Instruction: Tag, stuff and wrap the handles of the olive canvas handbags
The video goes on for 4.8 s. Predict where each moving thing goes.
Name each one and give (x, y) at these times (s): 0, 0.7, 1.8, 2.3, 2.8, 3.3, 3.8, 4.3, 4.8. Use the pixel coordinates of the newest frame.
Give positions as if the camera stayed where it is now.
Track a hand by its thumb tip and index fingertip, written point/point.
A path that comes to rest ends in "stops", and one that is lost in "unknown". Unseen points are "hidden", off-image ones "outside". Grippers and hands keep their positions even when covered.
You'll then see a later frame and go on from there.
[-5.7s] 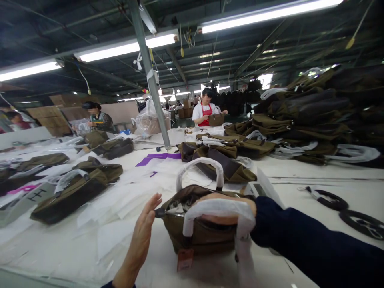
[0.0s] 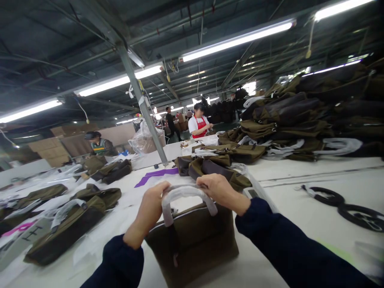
olive canvas handbag with white-wrapped handles: (193, 240) (196, 241) (197, 247) (195, 248) (198, 247) (199, 249) (197, 254) (177, 248) (163, 249)
left hand: (171, 194)/(172, 197) (173, 201)/(170, 194) (178, 208)/(185, 219) (174, 197)/(175, 191) (185, 192)/(192, 206) (186, 206)/(181, 207) (191, 203)/(190, 209) (158, 187)/(149, 203) (140, 194)/(140, 212)
right hand: (198, 189)/(202, 191) (198, 194)/(201, 185) (203, 190)/(206, 193) (205, 198)/(207, 194) (205, 193)/(206, 191) (198, 191)/(200, 190) (193, 192)/(197, 189) (219, 189)/(219, 187) unknown

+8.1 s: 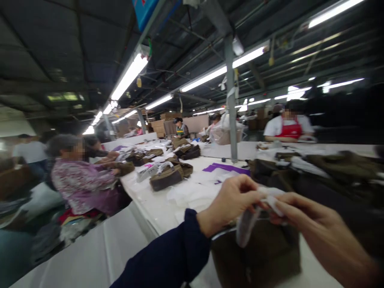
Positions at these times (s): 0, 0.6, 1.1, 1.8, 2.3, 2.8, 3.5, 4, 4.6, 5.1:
olive canvas handbag with white-wrapped handles: (258, 252) (297, 257) (264, 252) (260, 251) (257, 259) (268, 252) (269, 255) (292, 269) (286, 273) (299, 271)
small white wrapping strip: (271, 200) (270, 204) (261, 192) (263, 194) (263, 195) (270, 200) (278, 195) (287, 209) (297, 224) (313, 245)
left hand: (279, 197)/(264, 195) (265, 195)/(256, 191) (269, 183)/(255, 177) (282, 193)/(276, 176) (262, 203)/(274, 191) (279, 221)/(286, 193) (277, 206)/(276, 218) (275, 211)/(270, 196) (267, 214)/(272, 192) (271, 211)/(269, 182)

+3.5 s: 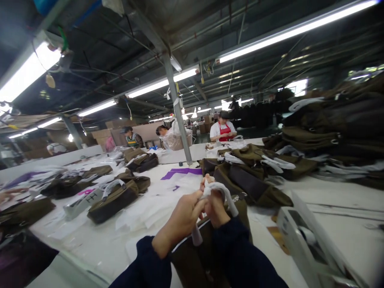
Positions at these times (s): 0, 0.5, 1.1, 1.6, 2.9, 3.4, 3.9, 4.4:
olive canvas handbag with white-wrapped handles: (204, 248) (215, 254) (215, 258) (223, 249) (222, 262) (223, 259) (227, 258) (223, 255)
small white wrapping strip: (208, 190) (211, 201) (220, 210) (229, 222) (233, 224) (229, 213) (226, 211) (227, 217)
left hand: (207, 201)/(206, 211) (206, 205)/(201, 194) (201, 210)/(203, 189) (204, 207)/(201, 181) (216, 205)/(213, 220) (220, 203)/(219, 213) (212, 205)/(211, 218) (222, 204)/(219, 211)
right hand: (209, 175)/(203, 185) (219, 204)/(214, 200) (211, 203)/(212, 201) (210, 207)/(212, 202) (228, 217)/(225, 219) (227, 210)/(224, 216) (226, 213)/(223, 219) (223, 214)/(222, 219)

